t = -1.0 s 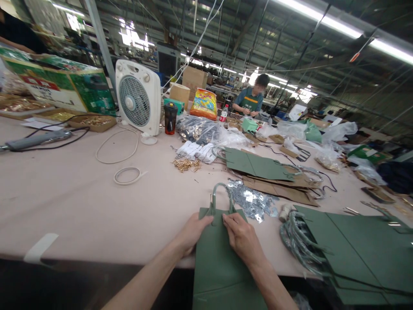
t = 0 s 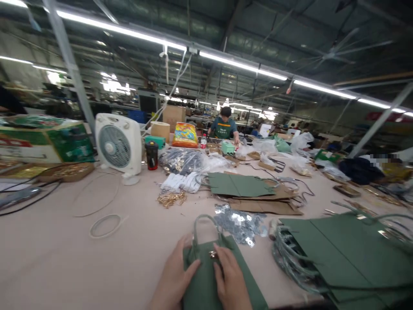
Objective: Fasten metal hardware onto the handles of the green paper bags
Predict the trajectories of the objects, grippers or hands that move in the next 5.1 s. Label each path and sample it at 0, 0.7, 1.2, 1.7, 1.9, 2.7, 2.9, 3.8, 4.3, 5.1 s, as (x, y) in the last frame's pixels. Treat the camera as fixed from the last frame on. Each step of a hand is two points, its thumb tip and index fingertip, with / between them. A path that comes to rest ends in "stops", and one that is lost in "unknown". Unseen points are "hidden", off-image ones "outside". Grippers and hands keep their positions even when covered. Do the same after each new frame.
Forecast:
green bag panel with handle and tan backing: (216, 284) (201, 253) (201, 256) (201, 259) (207, 298) outside outside outside outside outside
small gold stud: hidden hidden hidden (185, 201) (192, 200) (197, 253) (194, 255) (193, 257) (193, 256) (189, 256)
left hand: (199, 260)/(194, 240) (191, 260)/(190, 260) unknown
right hand: (221, 264)/(215, 246) (185, 202)/(180, 201) (185, 204)/(180, 206) (184, 204)/(184, 203) (191, 202)/(194, 203) (196, 260)/(199, 258) (194, 261)/(197, 258) (193, 263)/(195, 259) (192, 261)/(196, 259) (188, 259)/(190, 261)

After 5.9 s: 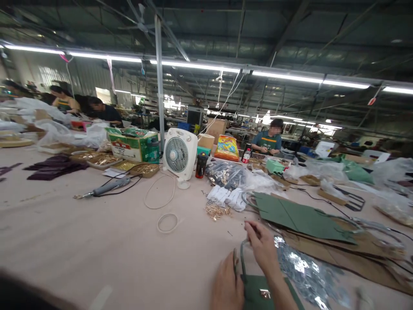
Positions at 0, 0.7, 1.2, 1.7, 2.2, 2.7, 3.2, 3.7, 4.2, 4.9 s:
green bag panel with handle and tan backing: (265, 294) (249, 279) outside outside outside outside outside outside outside outside
small gold stud: hidden hidden (291, 241) (303, 295) (302, 297) (300, 290) (297, 292) (294, 292) hidden hidden
left hand: (239, 278)/(235, 254) (237, 280)/(236, 255) (237, 269)/(231, 245) (275, 276)/(286, 275) (290, 280)/(291, 280) (295, 283)/(287, 272) outside/(273, 272) outside/(276, 279) (295, 304)/(278, 281) outside
right hand: (245, 227)/(243, 226) (219, 223)/(219, 224) (294, 246)/(288, 242) (309, 303)/(302, 292) (307, 305)/(301, 298) (305, 297)/(299, 292) (301, 297)/(297, 293) (297, 296)/(295, 294) (296, 293)/(293, 293) unknown

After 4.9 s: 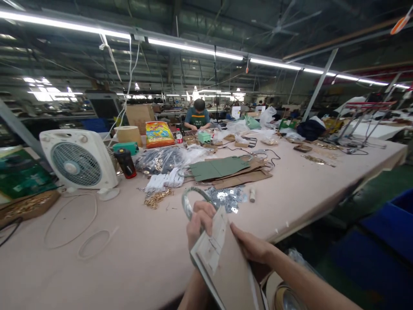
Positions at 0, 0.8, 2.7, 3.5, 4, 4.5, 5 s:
green bag panel with handle and tan backing: (229, 267) (204, 270) (204, 266) (206, 273) stops
left hand: (194, 215)/(208, 235) (159, 236)/(162, 230) (198, 245)/(189, 231) (197, 245)/(188, 233) (196, 243)/(187, 234) (196, 243)/(187, 232) (196, 244)/(184, 236)

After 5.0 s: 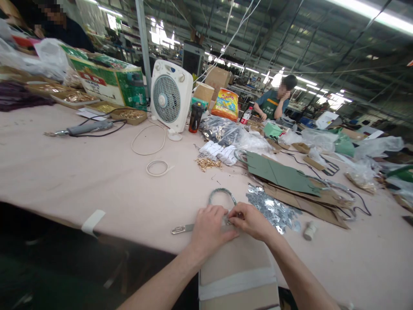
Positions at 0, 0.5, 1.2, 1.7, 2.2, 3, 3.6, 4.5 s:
green bag panel with handle and tan backing: (236, 267) (249, 259) (243, 262) (240, 259) (240, 259) (241, 269) (242, 266) (245, 250)
silver backing plate: hidden hidden hidden hidden (300, 219) (249, 219) stops
left hand: (237, 235)/(229, 217) (235, 226)/(230, 212) (244, 233)/(246, 217) (253, 223)/(249, 219) (253, 221)/(249, 222) (256, 230)/(246, 218) (254, 228)/(247, 218) (252, 225)/(251, 219)
right hand: (235, 220)/(230, 220) (261, 217)/(258, 209) (294, 223)/(291, 223) (297, 223)/(294, 224) (306, 220)/(300, 217) (255, 220)/(251, 218) (250, 219)/(250, 218) (304, 224)/(299, 223)

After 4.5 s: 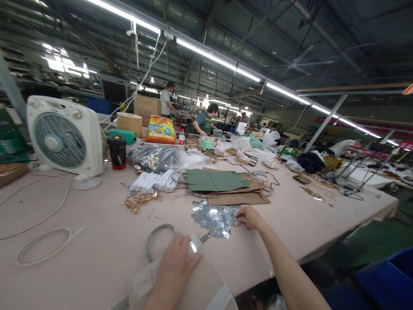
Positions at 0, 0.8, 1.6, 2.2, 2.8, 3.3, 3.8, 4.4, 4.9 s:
green bag panel with handle and tan backing: (190, 288) (186, 297) outside outside outside outside outside outside outside
silver backing plate: hidden (238, 217) (155, 272) (144, 286) (139, 295) (140, 298) (141, 292) (143, 287) (143, 287)
gray cylindrical pressing tool: (247, 220) (247, 220) (247, 220) (247, 220) (247, 220) (247, 220) (246, 218) (244, 215) (208, 241)
left hand: (194, 252)/(192, 246) (148, 292)/(145, 275) (141, 301)/(139, 298) outside/(137, 292) (143, 304)/(136, 293) (139, 307)/(133, 295) (144, 301)/(148, 281) (197, 277)/(194, 256) (196, 275)/(194, 257)
right hand: (240, 219)/(237, 220) (241, 221)/(241, 222) (151, 276)/(151, 275) (143, 284)/(140, 288) (138, 289)/(134, 296) (138, 287)/(138, 287) (231, 222)/(233, 216) (244, 214)/(240, 214) (210, 224)/(212, 230)

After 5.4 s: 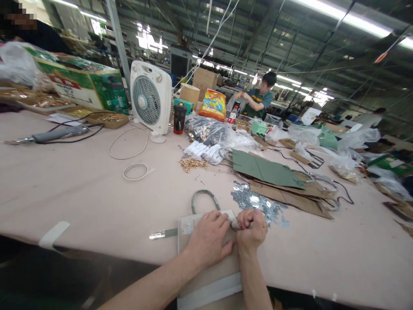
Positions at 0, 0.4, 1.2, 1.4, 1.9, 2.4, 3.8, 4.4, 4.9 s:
green bag panel with handle and tan backing: (216, 267) (214, 267) (215, 267) (215, 268) (213, 266) (211, 278) (207, 269) (203, 270) (204, 272)
gray cylindrical pressing tool: (240, 223) (231, 217) (232, 217) (237, 213) (231, 219) (237, 230) (208, 222) (209, 216) (208, 219)
left hand: (233, 244)/(233, 229) (233, 242)/(229, 218) (235, 240)/(225, 212) (235, 241)/(225, 212) (235, 243)/(226, 212) (209, 225)/(212, 222) (203, 226)/(208, 224) (207, 234)/(208, 218) (210, 232)/(208, 221)
right hand: (257, 211)/(250, 223) (237, 195)/(235, 210) (242, 192)/(241, 207) (246, 197)/(243, 212) (241, 201)/(240, 216) (262, 212)/(251, 225) (220, 204)/(215, 219) (221, 186)/(218, 200) (214, 191)/(213, 207)

